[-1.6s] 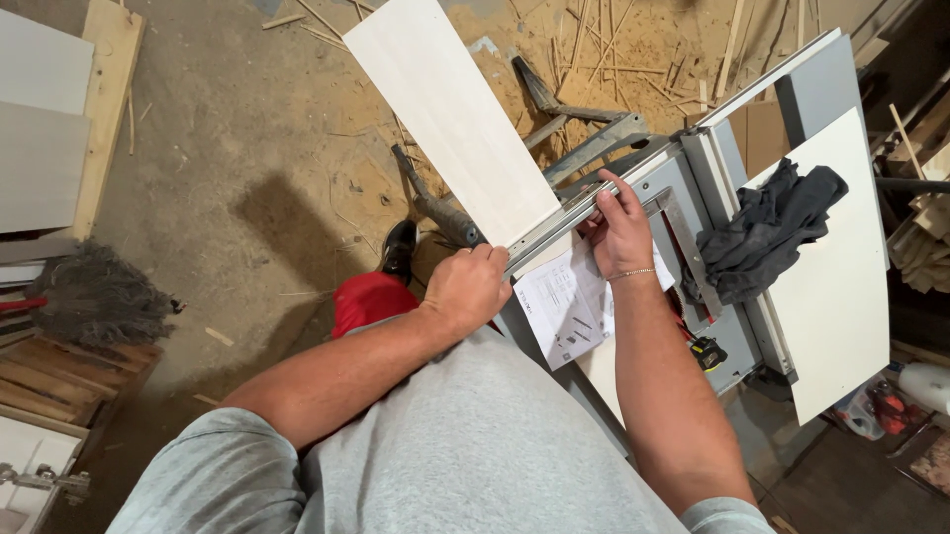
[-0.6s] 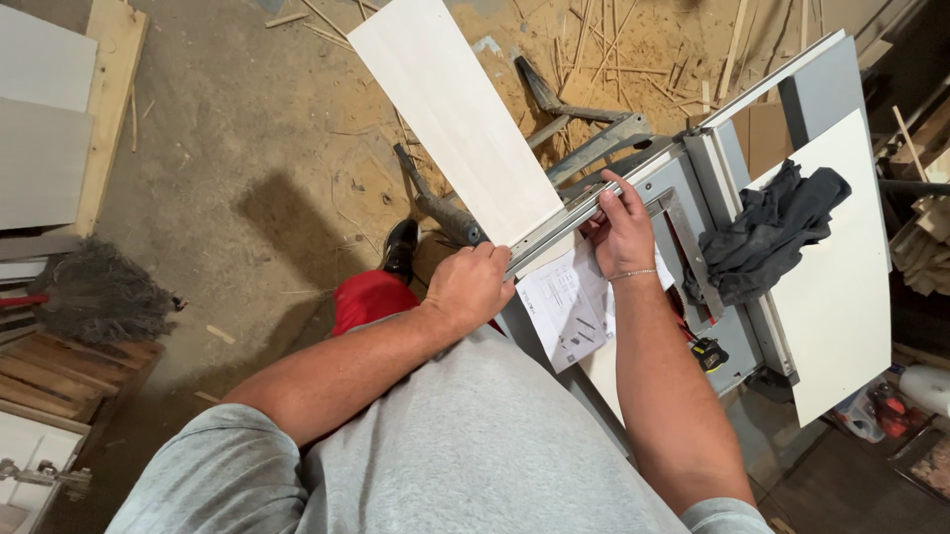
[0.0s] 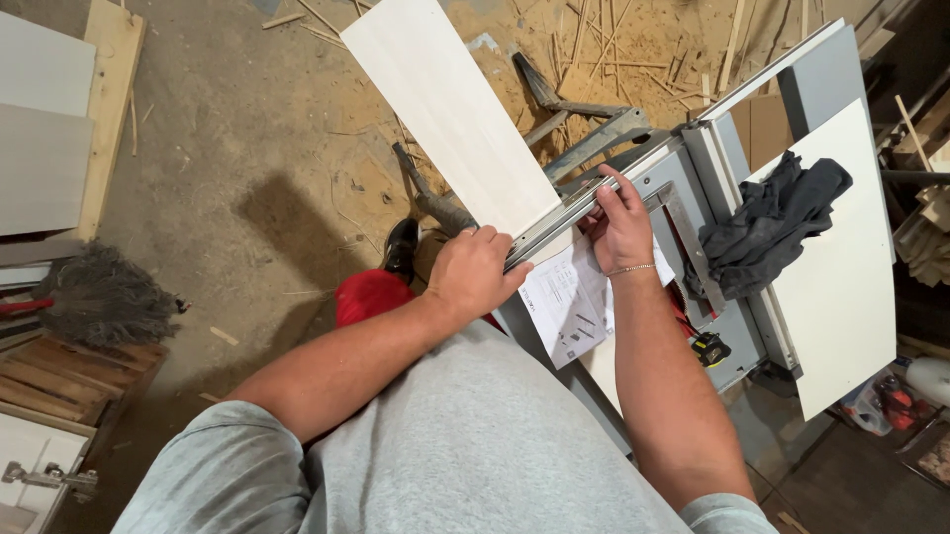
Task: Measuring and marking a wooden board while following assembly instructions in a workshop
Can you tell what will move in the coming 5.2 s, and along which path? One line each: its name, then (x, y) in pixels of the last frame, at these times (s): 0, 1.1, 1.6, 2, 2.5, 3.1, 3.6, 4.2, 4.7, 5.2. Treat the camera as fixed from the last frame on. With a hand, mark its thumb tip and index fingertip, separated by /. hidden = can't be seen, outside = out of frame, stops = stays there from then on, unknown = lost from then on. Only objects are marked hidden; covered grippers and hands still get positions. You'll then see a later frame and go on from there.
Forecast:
red pencil: hidden hidden hidden hidden hidden (647, 332) (652, 295) (549, 303) (541, 292) (555, 281)
left hand: (526, 267)/(504, 247) (528, 254)/(521, 236) (531, 251)/(522, 233) (532, 251)/(520, 232) (532, 250)/(519, 231) (535, 248)/(521, 229) (535, 250)/(521, 231) (539, 254)/(525, 233) (538, 252)/(531, 231) (538, 253)/(528, 225)
right hand: (603, 189)/(606, 173) (604, 187)/(606, 172) (617, 188)/(619, 172) (645, 255)/(644, 252) (649, 330)/(650, 328) (645, 341)/(647, 339) (661, 300)/(666, 292) (574, 260)/(552, 266) (566, 249)/(549, 258) (580, 245)/(562, 250)

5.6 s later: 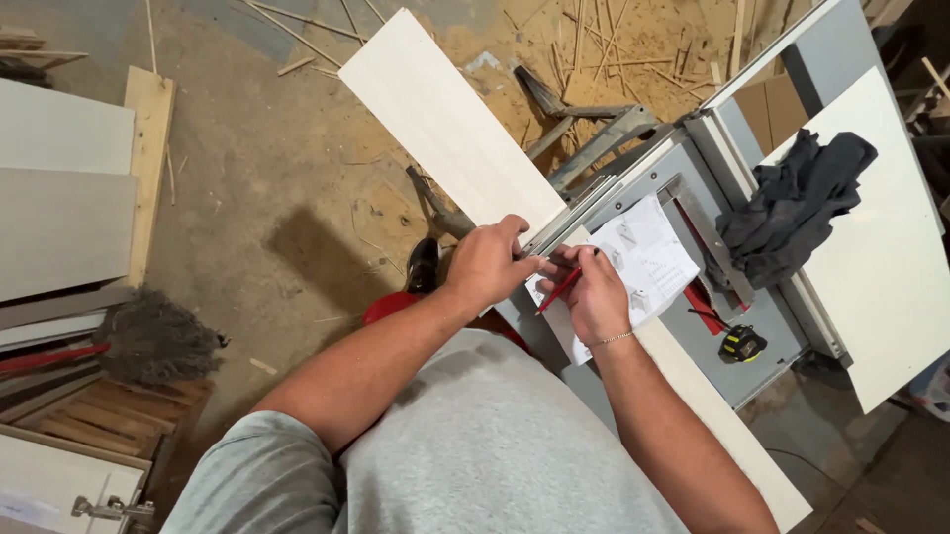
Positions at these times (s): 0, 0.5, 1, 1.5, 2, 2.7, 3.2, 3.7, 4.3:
metal drawer slide: (558, 227) (559, 227) (541, 233) (529, 229) (527, 227) (524, 226) (530, 230) (520, 231) (529, 235)
red pencil: (563, 286) (564, 285) (601, 253) (577, 249) (548, 281) (559, 296) (551, 276) (562, 299) (559, 328)
left hand: (539, 264)/(523, 232) (538, 263)/(526, 244) (538, 260)/(523, 244) (535, 254)/(519, 237) (533, 255)/(518, 238) (535, 255)/(514, 243) (538, 285)/(506, 249) (505, 278)/(487, 272) (514, 295)/(509, 285)
right hand: (588, 246)/(570, 253) (593, 244)/(573, 251) (628, 263)/(620, 255) (580, 280)/(586, 257) (553, 315)/(552, 290) (567, 303)/(569, 296) (558, 295)/(564, 285) (584, 308)/(583, 300) (550, 354)/(581, 328)

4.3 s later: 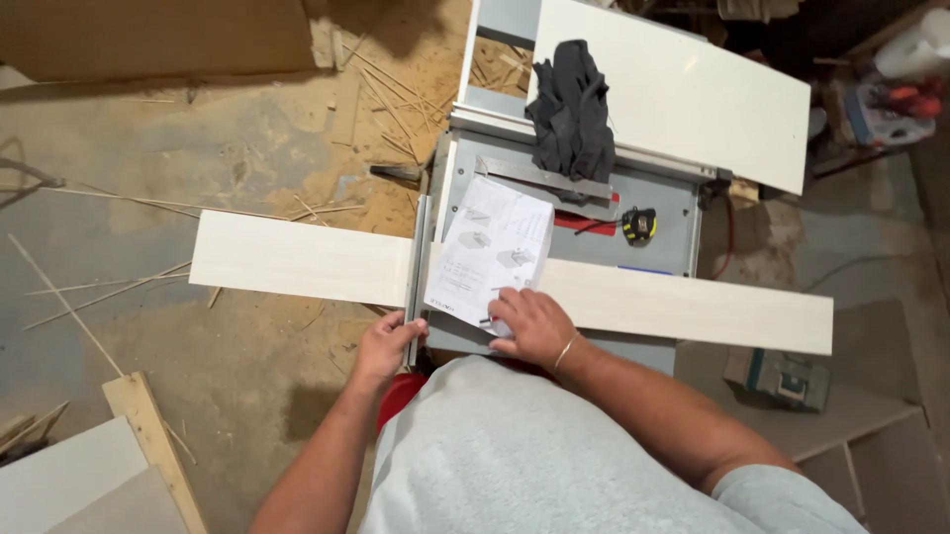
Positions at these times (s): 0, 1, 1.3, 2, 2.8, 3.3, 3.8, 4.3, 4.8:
metal drawer slide: (417, 276) (545, 273) stops
red pencil: (488, 322) (551, 351) (569, 299) (548, 295) (548, 295) (548, 295) (548, 295) (548, 295) hidden
dark grey rag: (572, 116) (572, 116) (572, 116) (578, 109) (606, 202) (467, 481) outside (697, 428) (647, 300)
left hand: (420, 325)/(416, 321) (533, 319)/(516, 303) (469, 296)/(530, 273) (517, 329)/(520, 322) (487, 337)/(530, 355) (405, 475)/(432, 450) outside (736, 469)/(663, 461) (635, 355)/(613, 339)
right hand: (485, 346)/(495, 309) (556, 351)/(560, 343) (584, 300)/(580, 293) (583, 141)/(611, 108) (670, 231)/(676, 214) outside/(475, 485) outside (718, 419)/(689, 396) (627, 236)/(649, 204)

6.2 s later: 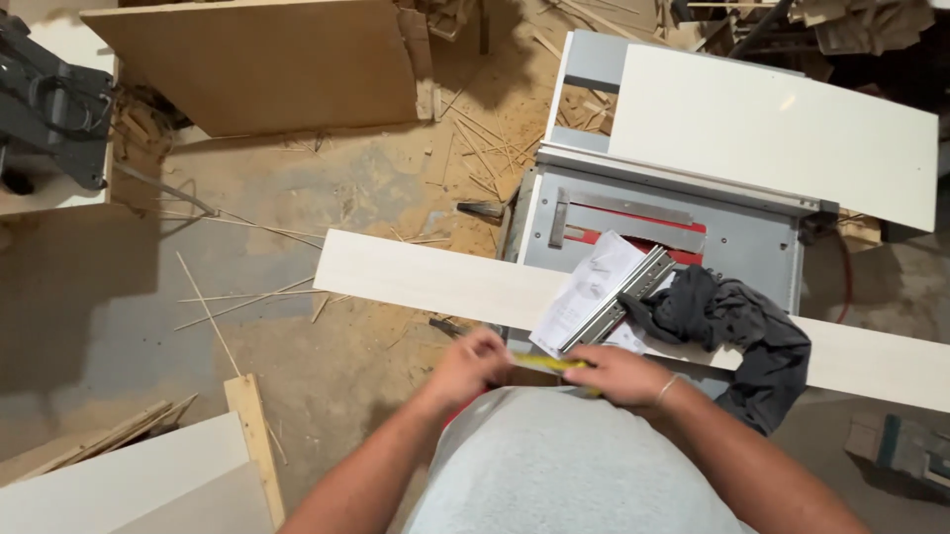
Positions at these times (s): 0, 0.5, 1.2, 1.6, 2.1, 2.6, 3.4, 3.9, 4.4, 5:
black and yellow tape measure: (588, 374) (596, 311) (591, 294) (568, 294) (559, 294) (540, 327) (557, 336) (625, 330) (707, 287) (766, 224)
left hand: (513, 358)/(508, 353) (325, 246)/(320, 249) (327, 244)/(325, 246) (327, 243)/(323, 244) (326, 244)/(323, 245) (302, 239)/(304, 237) (551, 334)/(564, 323) (628, 331)/(606, 343) (664, 337)/(669, 330) (571, 364)/(571, 376)
right hand: (565, 370)/(563, 368) (575, 294)/(589, 305) (574, 283)/(590, 292) (563, 291)/(568, 295) (557, 290)/(559, 295) (524, 314)/(530, 313) (569, 307)/(560, 316) (612, 355)/(619, 304) (702, 299)/(699, 276) (709, 267)/(717, 244)

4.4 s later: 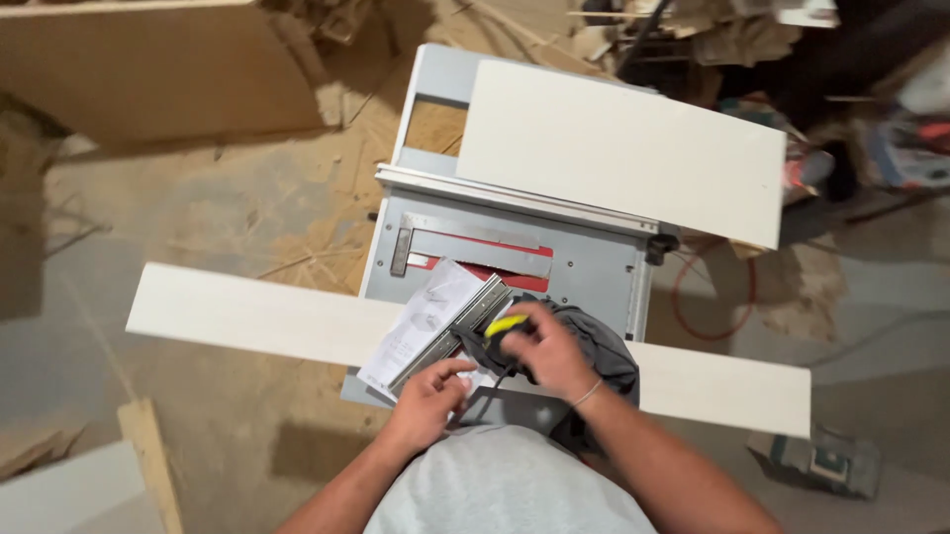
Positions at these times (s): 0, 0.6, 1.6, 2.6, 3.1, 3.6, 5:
metal drawer slide: (451, 335) (451, 335) (451, 343) (453, 340) (453, 340) (454, 346) outside
paper instruction sheet: (435, 329) (435, 329) (435, 329) (443, 341) (450, 335) (457, 329) outside
red pencil: hidden (455, 359) (449, 370) (484, 377) (480, 366) (469, 356) (451, 392)
black and yellow tape measure: (509, 328) (592, 253) (592, 253) (592, 253) (592, 253) (592, 253) hidden
left hand: (466, 381)/(476, 372) (401, 403)/(408, 414) (400, 379)/(403, 382) (430, 405)/(447, 423) (410, 338)/(392, 330) (464, 373)/(438, 333) outside
right hand: (505, 341)/(504, 316) (526, 302)/(530, 279) (461, 381)/(451, 372) (491, 371)/(492, 364) (483, 360)/(494, 357) (460, 344)/(473, 343) (433, 425)/(429, 417)

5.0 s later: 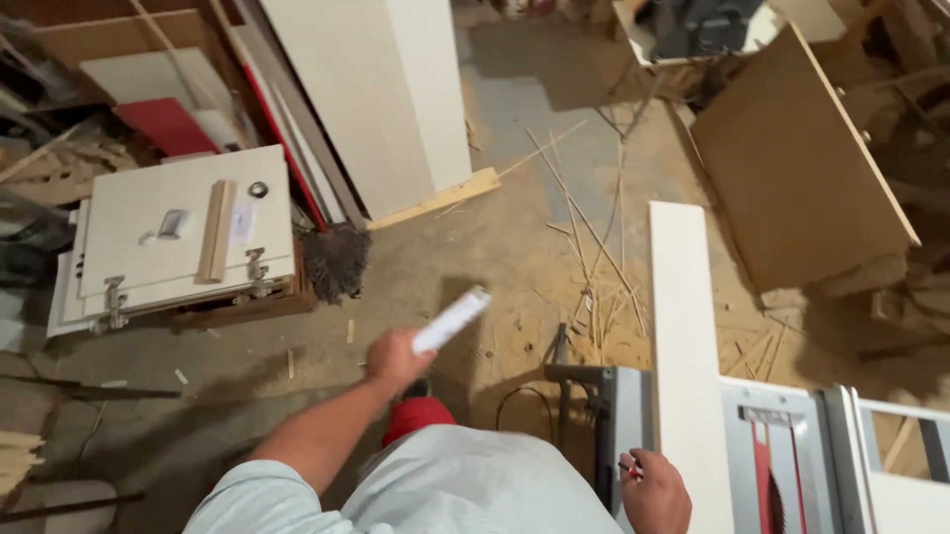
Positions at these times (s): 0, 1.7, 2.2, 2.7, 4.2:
metal drawer slide: (450, 320) (185, 241) (185, 241) hidden hidden
paper instruction sheet: (448, 323) (173, 244) (173, 244) hidden hidden
red pencil: (632, 470) hidden hidden hidden outside
left hand: (432, 353)/(418, 342) (213, 273)/(216, 273) unknown

